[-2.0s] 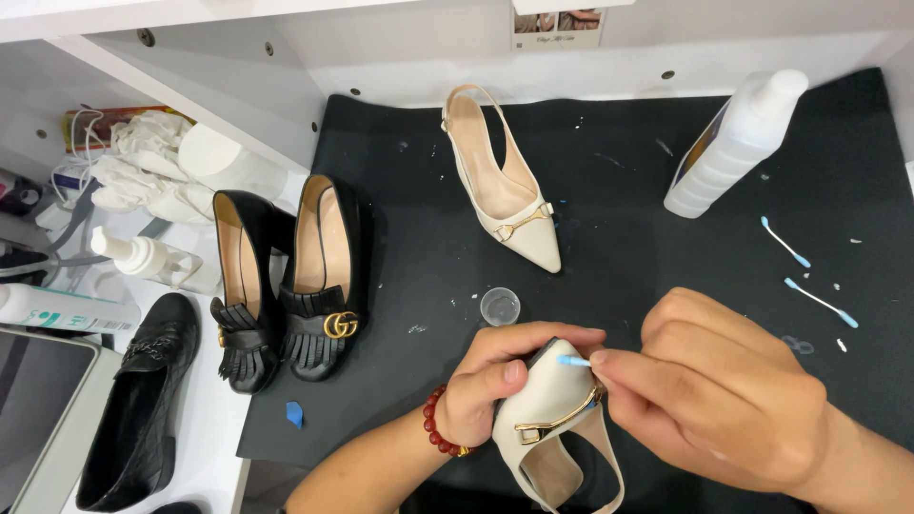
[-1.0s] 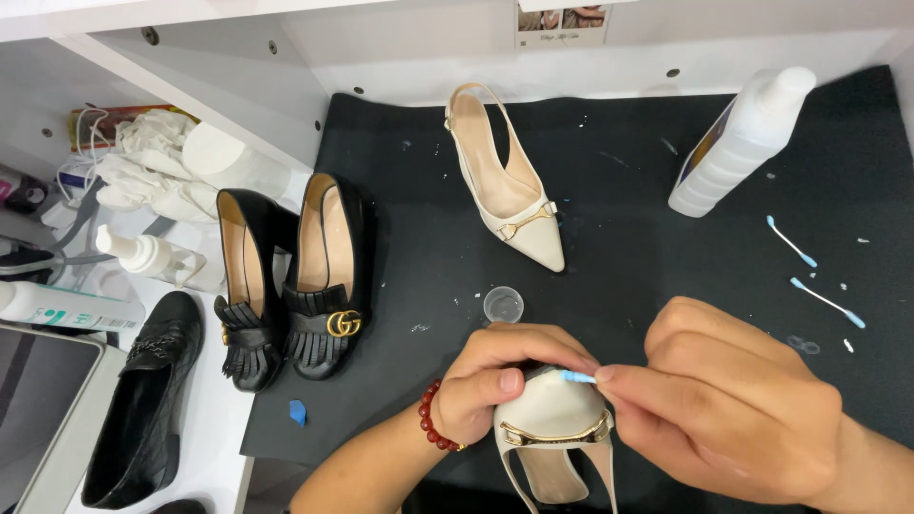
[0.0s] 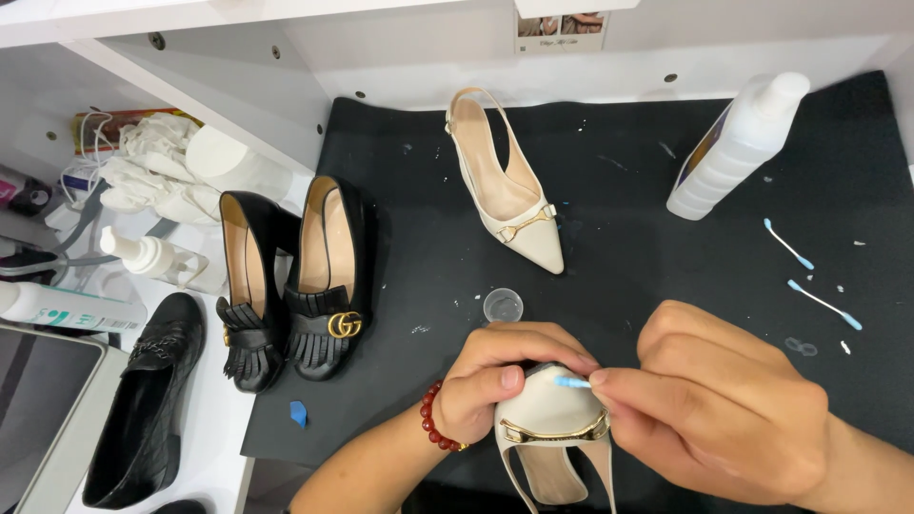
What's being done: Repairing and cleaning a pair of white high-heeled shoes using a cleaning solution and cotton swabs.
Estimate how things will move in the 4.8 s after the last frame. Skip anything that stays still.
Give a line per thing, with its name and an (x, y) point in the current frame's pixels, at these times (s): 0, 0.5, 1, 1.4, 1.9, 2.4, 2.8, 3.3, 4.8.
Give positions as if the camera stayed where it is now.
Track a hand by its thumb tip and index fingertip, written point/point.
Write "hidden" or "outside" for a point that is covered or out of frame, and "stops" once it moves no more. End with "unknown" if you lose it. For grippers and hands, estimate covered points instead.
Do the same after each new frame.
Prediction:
white slingback high-heeled shoe: (556, 435) (554, 436) (552, 439) (550, 437) (550, 437) (549, 435) (551, 435) (535, 454) (555, 452)
blue-tipped cotton swab: (588, 384) (589, 381) (590, 392) (584, 388) (580, 385) (576, 386) (588, 386) (554, 402) (610, 391)
left hand: (513, 373)/(582, 371) (512, 375)/(583, 373) (510, 380)/(581, 379) (509, 376)/(581, 373) (510, 376)/(580, 373) (509, 373)/(579, 370) (509, 375)/(580, 369) (492, 384)/(558, 401) (551, 410)/(576, 365)
right hand: (601, 390)/(610, 371) (603, 387)/(613, 365) (600, 387)/(611, 372) (593, 388)/(607, 372) (594, 387)/(607, 367) (589, 390)/(601, 374) (594, 386)/(603, 368) (567, 402)/(573, 386) (616, 393)/(633, 372)

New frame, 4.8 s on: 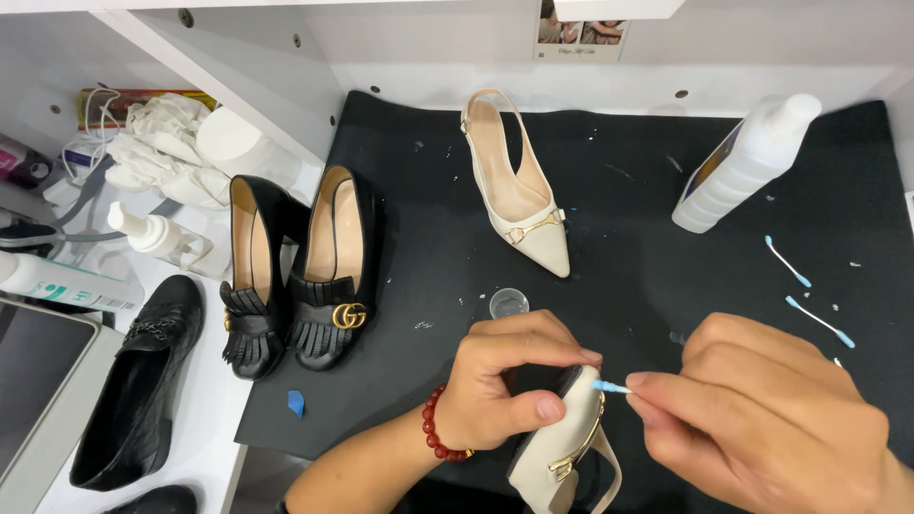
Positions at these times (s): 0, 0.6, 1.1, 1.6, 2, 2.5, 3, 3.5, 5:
white slingback high-heeled shoe: (566, 448) (564, 450) (564, 446) (560, 437) (557, 427) (553, 424) (553, 427) stops
blue-tipped cotton swab: (626, 390) (610, 404) (609, 407) (615, 370) (599, 374) (597, 370) (601, 369) (601, 368) (598, 382)
left hand: (564, 406)/(587, 364) (573, 426)/(587, 356) (577, 431)/(585, 355) (549, 383)/(586, 351) (541, 359)/(592, 338) (538, 356)/(590, 339) (537, 359)/(591, 344) (538, 356)/(589, 342) (542, 363)/(594, 347)
right hand: (630, 392)/(650, 372) (625, 406)/(630, 383) (626, 412)/(630, 387) (632, 365)/(629, 350) (606, 365)/(613, 348) (607, 367)/(614, 347) (610, 372)/(619, 350) (614, 373)/(621, 349) (611, 376)/(621, 359)

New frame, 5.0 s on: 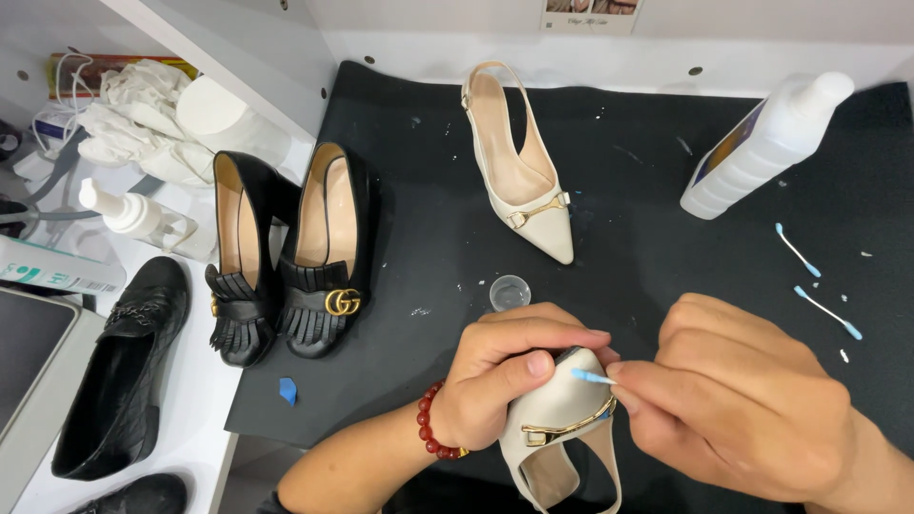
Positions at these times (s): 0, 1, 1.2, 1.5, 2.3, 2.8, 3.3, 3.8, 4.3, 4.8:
white slingback high-heeled shoe: (561, 430) (558, 429) (557, 429) (537, 401) (599, 442) (664, 452) (660, 443) (660, 440) (648, 424) (640, 432)
blue-tipped cotton swab: (607, 380) (610, 379) (613, 369) (636, 361) (690, 436) (787, 450) (745, 410) (740, 399) (729, 395) (716, 416)
left hand: (546, 358)/(601, 341) (544, 357)/(599, 339) (544, 362)/(597, 342) (513, 351)/(557, 317) (623, 458)/(629, 355) (722, 509)/(723, 424) (715, 483)/(739, 394) (711, 474)/(737, 385) (700, 442)/(724, 370) (679, 412)/(714, 367)
right hand: (620, 373)/(633, 356) (619, 381)/(631, 355) (624, 377)/(637, 353) (647, 352)/(654, 334) (705, 420)/(733, 410) (795, 459)/(830, 440) (769, 435)/(799, 410) (770, 414)/(794, 399) (752, 408)/(769, 391) (739, 413)/(756, 399)

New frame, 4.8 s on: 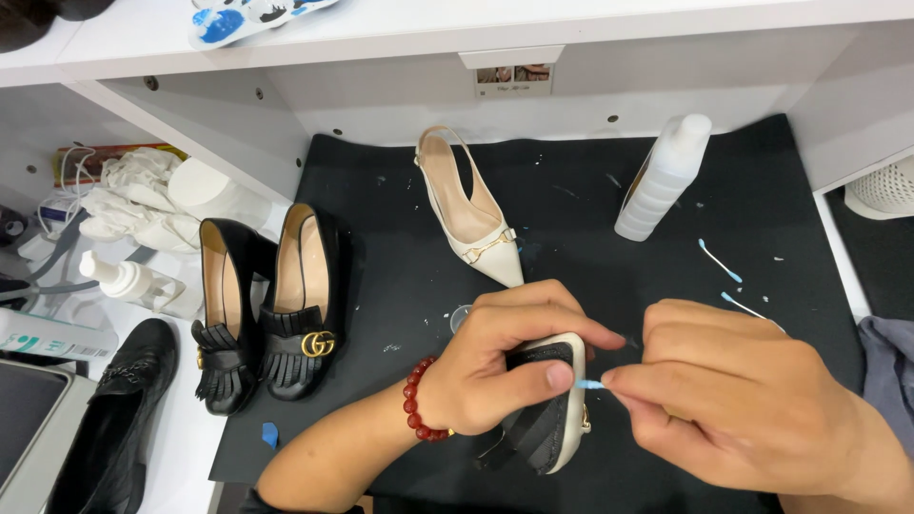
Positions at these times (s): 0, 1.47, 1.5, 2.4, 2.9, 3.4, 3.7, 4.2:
blue-tipped cotton swab: (603, 385) (580, 357) (578, 361) (586, 380) (582, 389) (574, 398) (568, 401) (562, 398)
left hand: (571, 384)/(602, 348) (542, 328)/(582, 309) (542, 327)/(581, 309) (537, 340)/(580, 318) (536, 336)/(579, 317) (539, 332)/(578, 314) (540, 332)/(579, 313) (541, 327)/(578, 306)
right hand: (624, 383)/(624, 365) (595, 373)/(601, 363) (596, 365)/(605, 359) (597, 385)/(607, 376) (591, 386)/(610, 385) (586, 401)/(607, 396) (585, 413)/(604, 406) (579, 407)/(596, 398)

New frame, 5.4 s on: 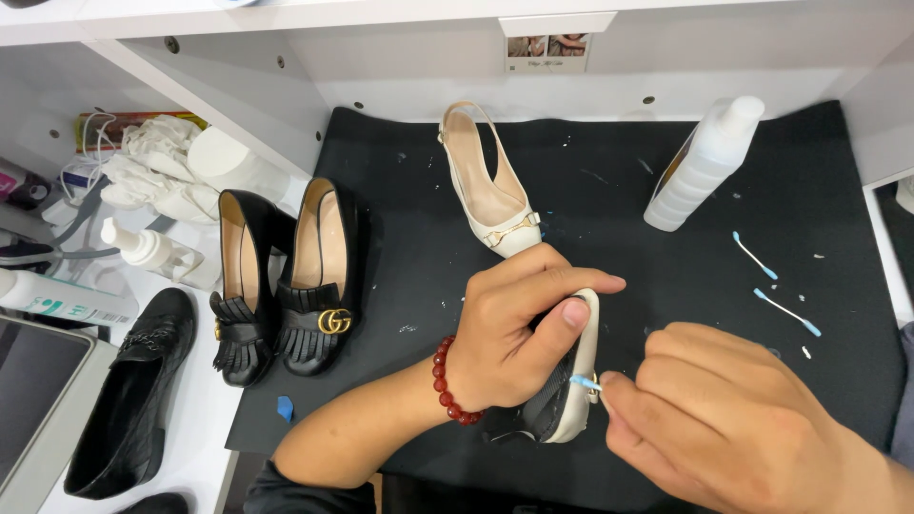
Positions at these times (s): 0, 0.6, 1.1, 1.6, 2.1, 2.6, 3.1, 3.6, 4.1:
blue-tipped cotton swab: (598, 387) (591, 393) (592, 386) (593, 378) (588, 393) (590, 389) (590, 373) (589, 389) (608, 310)
left hand: (584, 304)/(612, 282) (582, 304)/(608, 281) (582, 302)/(608, 279) (581, 296)/(607, 276) (579, 291)/(605, 272) (579, 293)/(606, 273) (576, 285)/(604, 266) (572, 282)/(601, 263) (569, 275)/(599, 252)
right hand: (614, 429)/(615, 393) (614, 443)/(607, 403) (608, 435)/(624, 421) (609, 430)/(633, 415) (600, 427)/(631, 425) (604, 417)/(634, 418) (601, 404)/(639, 414) (609, 419)/(603, 389) (619, 317)/(632, 315)

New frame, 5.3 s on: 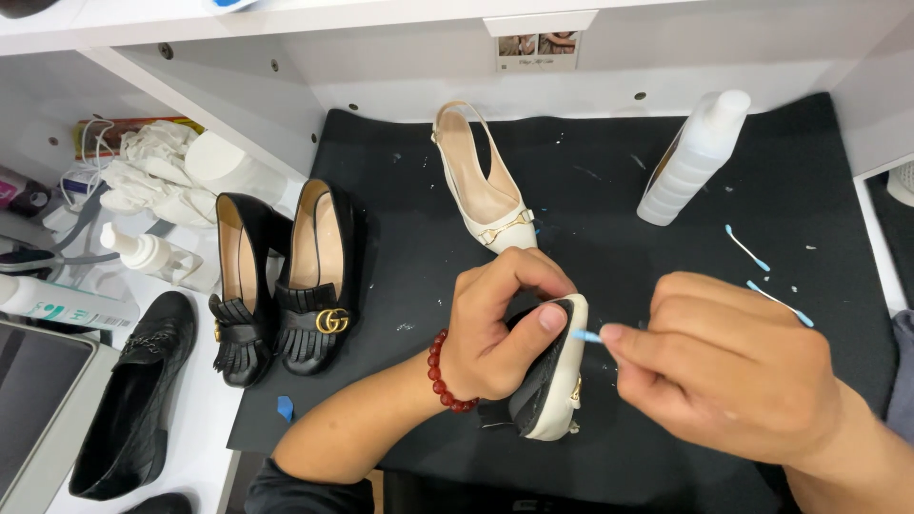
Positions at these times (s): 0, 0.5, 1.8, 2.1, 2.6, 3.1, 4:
white slingback high-heeled shoe: (548, 376) (551, 381) (532, 386) (540, 363) (544, 364) (546, 376) (540, 387)
blue-tipped cotton swab: (600, 338) (597, 358) (630, 320) (617, 313) (591, 319) (606, 338) (590, 366)
left hand: (560, 305)/(558, 292) (569, 334)/(571, 308) (542, 344)/(552, 314) (532, 290)/(564, 301) (546, 290)/(575, 303) (539, 315)/(567, 333) (523, 334)/(560, 353)
right hand: (622, 339)/(629, 335) (612, 346)/(619, 339) (629, 330)/(640, 325) (631, 310)/(641, 304) (595, 323)/(609, 309) (619, 327)/(627, 316) (598, 366)/(605, 357)

